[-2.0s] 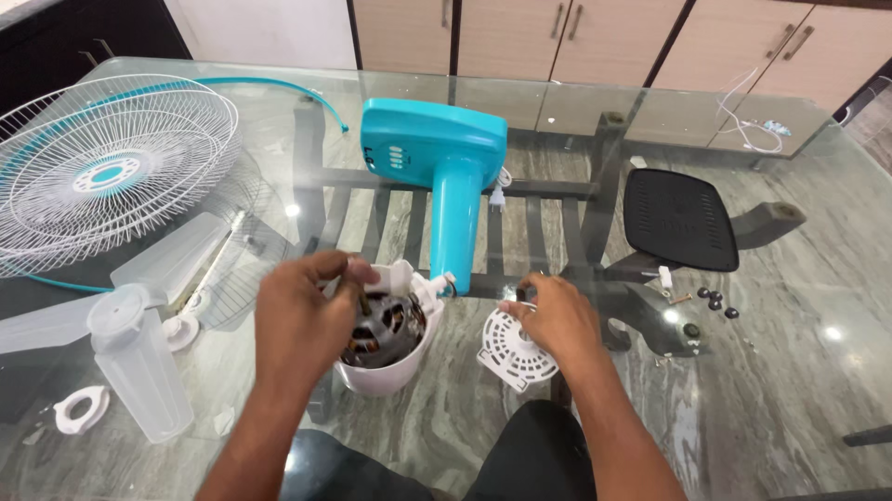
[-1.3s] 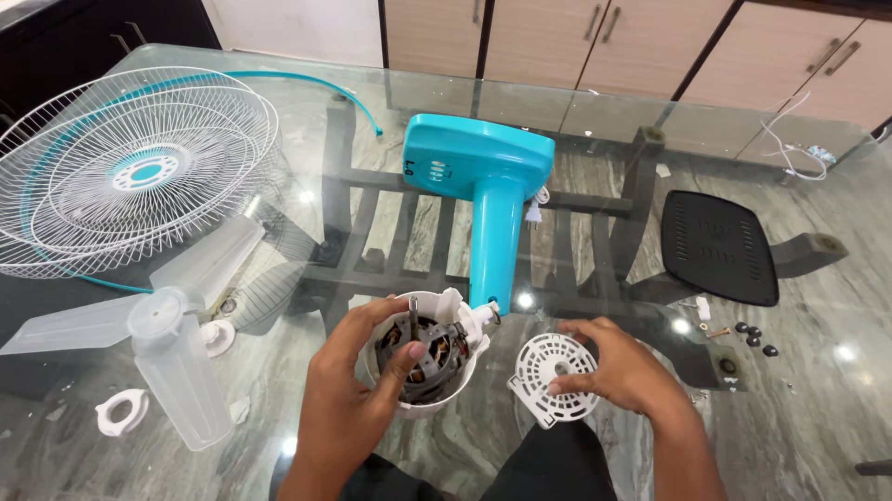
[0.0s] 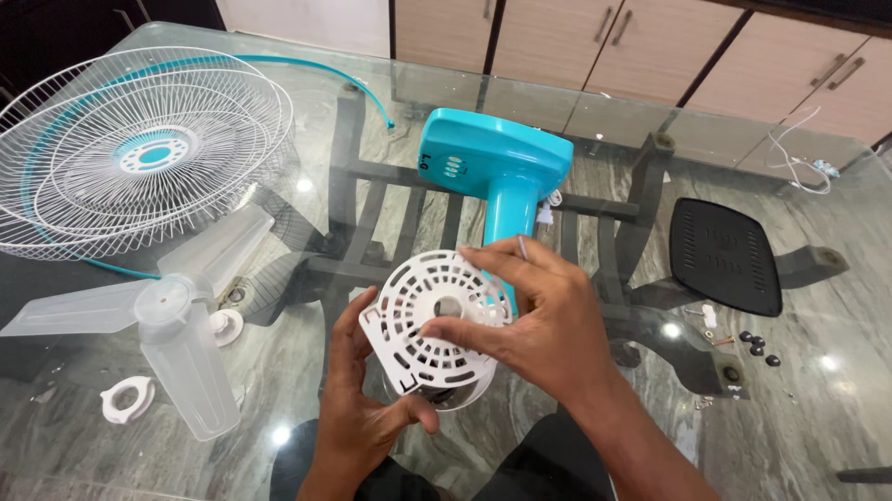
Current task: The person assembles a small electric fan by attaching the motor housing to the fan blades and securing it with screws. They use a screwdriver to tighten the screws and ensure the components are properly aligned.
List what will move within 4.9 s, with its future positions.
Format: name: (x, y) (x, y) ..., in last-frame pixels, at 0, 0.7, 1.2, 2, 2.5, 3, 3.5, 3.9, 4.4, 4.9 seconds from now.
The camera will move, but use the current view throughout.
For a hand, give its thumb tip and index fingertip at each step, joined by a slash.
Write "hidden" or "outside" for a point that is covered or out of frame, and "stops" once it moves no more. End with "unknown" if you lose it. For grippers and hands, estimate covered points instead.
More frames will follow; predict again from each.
white round vented motor cover: (438, 320) (440, 350) (454, 343) (446, 326) (442, 326) (440, 314) (444, 315) (446, 316) (445, 327) (451, 326)
teal fan body with white motor housing: (507, 230) (505, 247) (520, 251) (516, 240) (522, 243) (523, 244) (520, 244) (522, 242) (519, 245) (517, 249)
yellow-handled screwdriver: (527, 259) (541, 325) (550, 364) (533, 360) (554, 343) (547, 356) hidden hidden hidden (546, 319)
left hand: (442, 425)/(372, 293) (466, 464)/(409, 339) (458, 404)/(409, 311) (437, 402)/(399, 281) (461, 405)/(386, 323) (456, 394)/(387, 341) (462, 396)/(373, 318) (466, 396)/(361, 273) (462, 404)/(392, 298) (460, 408)/(393, 295)
right hand: (430, 339)/(466, 252) (459, 393)/(456, 287) (479, 405)/(498, 311) (478, 391)/(494, 292) (490, 337)/(496, 295) (468, 373)/(485, 311) (420, 374)/(476, 289) (457, 321)/(454, 279) (465, 335)/(439, 279) (480, 330)/(485, 288)

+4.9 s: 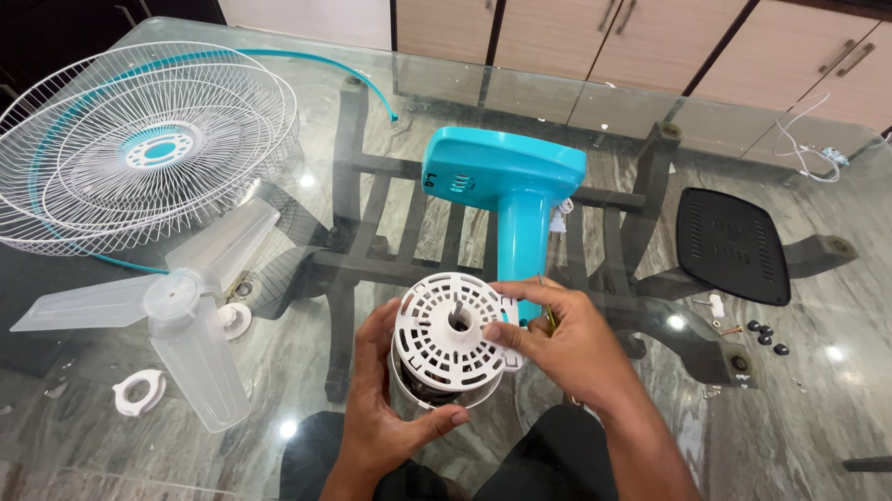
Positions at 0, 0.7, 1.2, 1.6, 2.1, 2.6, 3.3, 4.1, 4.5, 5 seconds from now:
white round vented motor cover: (454, 331) (451, 352) (456, 345) (457, 346) (451, 348) (459, 346) (452, 352) stops
yellow-handled screwdriver: (551, 321) (551, 326) (552, 330) (561, 331) (558, 333) (559, 333) (559, 353) (560, 377) (566, 369) (560, 339)
left hand: (467, 415)/(396, 302) (459, 421)/(406, 300) (463, 406)/(410, 300) (463, 409)/(410, 298) (436, 399)/(402, 301) (435, 395)/(409, 308) (456, 387)/(404, 310) (477, 397)/(413, 323) (483, 402)/(418, 332) (487, 402)/(416, 331)
right hand: (484, 335)/(487, 291) (482, 335)/(470, 294) (490, 337)/(494, 281) (493, 336)/(501, 295) (490, 344)/(496, 297) (496, 333)/(498, 290) (504, 328)/(495, 296) (503, 350)/(493, 306) (502, 362)/(498, 305) (495, 336)/(488, 304)

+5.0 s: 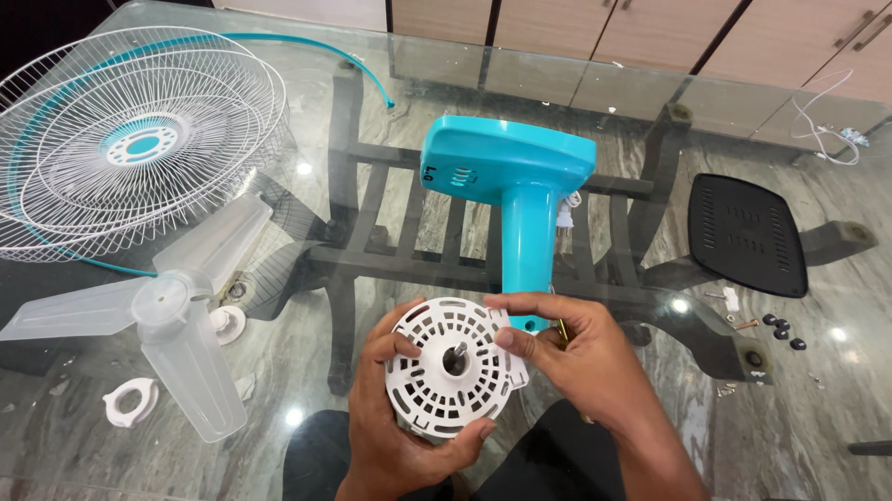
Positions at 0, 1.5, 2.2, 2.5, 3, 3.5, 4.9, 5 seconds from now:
white round vented motor cover: (452, 367) (452, 376) (461, 369) (464, 368) (472, 367) (472, 369) (463, 378) (463, 380)
yellow-handled screwdriver: (567, 344) hidden (587, 370) (572, 360) (549, 342) (577, 314) (583, 402) (582, 406)
left hand: (492, 417)/(415, 342) (429, 375)/(406, 374) (448, 389)/(445, 338) (474, 391)/(459, 323) (502, 407)/(475, 320) (501, 411)/(477, 324) (480, 423)/(459, 335) (486, 431)/(462, 336)
right hand: (499, 342)/(490, 307) (506, 357)/(489, 306) (503, 363)/(498, 321) (471, 364)/(466, 340) (483, 354)/(487, 338) (512, 319)/(500, 313) (512, 435)/(515, 348) (510, 432)/(515, 356)

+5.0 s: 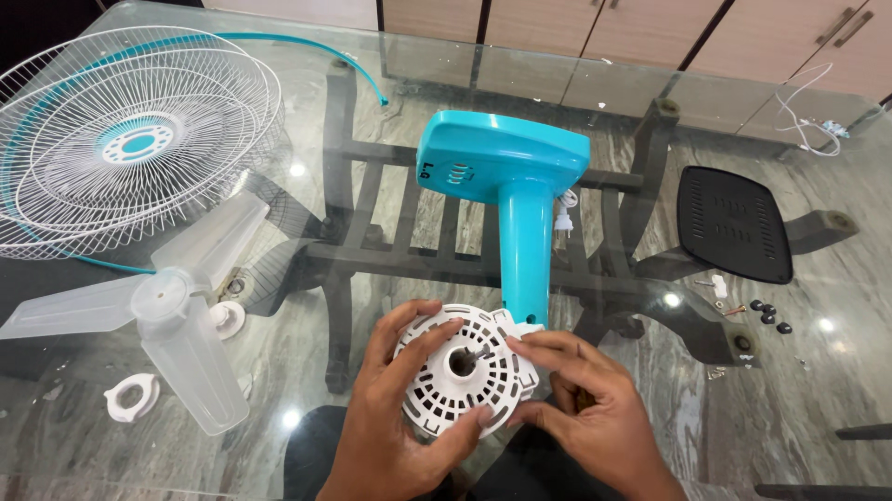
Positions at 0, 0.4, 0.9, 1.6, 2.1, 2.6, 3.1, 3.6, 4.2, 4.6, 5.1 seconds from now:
white round vented motor cover: (461, 370) (462, 370) (461, 368) (462, 359) (460, 358) (460, 360) (457, 350) (455, 357) (466, 353) (464, 353) (459, 344)
yellow-handled screwdriver: (578, 394) (580, 388) (582, 381) (567, 391) (572, 398) (580, 396) (583, 398) (592, 400) (605, 392) (604, 394) (595, 385)
left hand: (485, 419)/(460, 327) (498, 435)/(458, 342) (499, 424)/(439, 341) (496, 413)/(453, 373) (492, 403)/(439, 388) (493, 404)/(429, 397) (486, 402)/(454, 348) (503, 390)/(439, 372) (507, 386)/(454, 371) (511, 378)/(450, 366) (525, 410)/(439, 359)
right hand: (508, 422)/(512, 346) (513, 393)/(522, 348) (519, 384)/(523, 348) (516, 386)/(516, 354) (515, 385)/(512, 355) (519, 387)/(516, 361) (516, 381)/(516, 346) (531, 356)/(519, 340) (533, 339)/(521, 320) (530, 344)/(525, 335) (521, 336)/(518, 323)

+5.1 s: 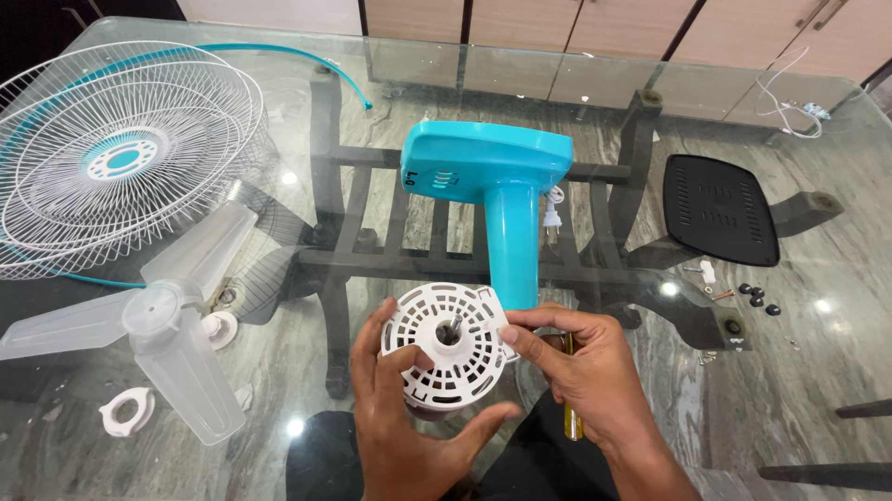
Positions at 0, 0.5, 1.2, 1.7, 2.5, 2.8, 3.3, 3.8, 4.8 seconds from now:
left hand: (512, 408)/(425, 361) (482, 341)/(458, 317) (477, 330)/(471, 323) (475, 323)/(466, 318) (473, 327)/(468, 319) (470, 326)/(468, 320) (465, 324)/(466, 323) (456, 321)/(459, 319) (469, 320)/(466, 319)
right hand: (509, 334)/(506, 321) (508, 335)/(504, 324) (570, 348)/(557, 299) (563, 332)/(574, 304) (443, 424)/(474, 272) (469, 427)/(499, 262) (504, 405)/(489, 305) (508, 384)/(486, 316) (500, 344)/(490, 321)

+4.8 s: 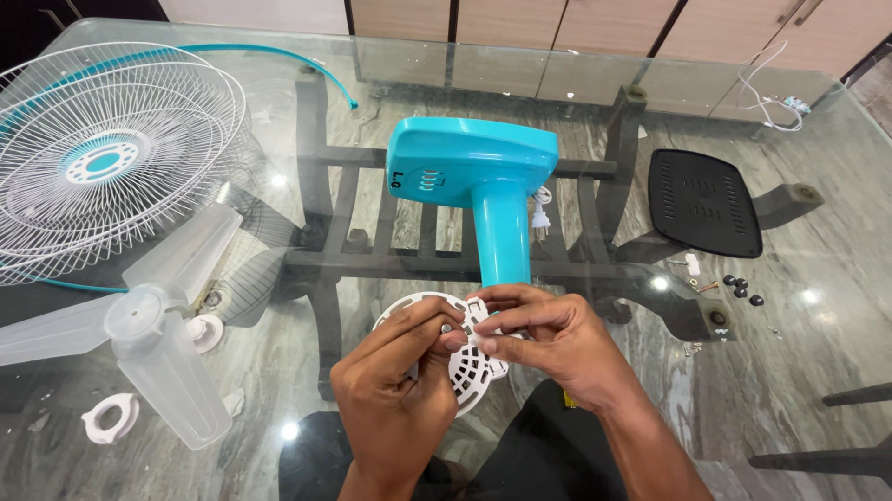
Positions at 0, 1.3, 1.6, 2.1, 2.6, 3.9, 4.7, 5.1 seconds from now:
yellow-handled screwdriver: (569, 395) (569, 395) (569, 395) (569, 395) (569, 395) (604, 341) (562, 349) (580, 376)
left hand: (457, 324)/(454, 323) (453, 319)/(454, 316) (444, 323)/(453, 309) (453, 323)/(459, 317) (455, 327)/(464, 317) (443, 314)/(449, 308) stops
right hand: (489, 346)/(479, 323) (490, 359)/(476, 330) (503, 381)/(475, 332) (509, 377)/(488, 333) (514, 372)/(482, 334) (594, 359)/(599, 336) (508, 352)/(528, 324) (513, 363)/(532, 336)

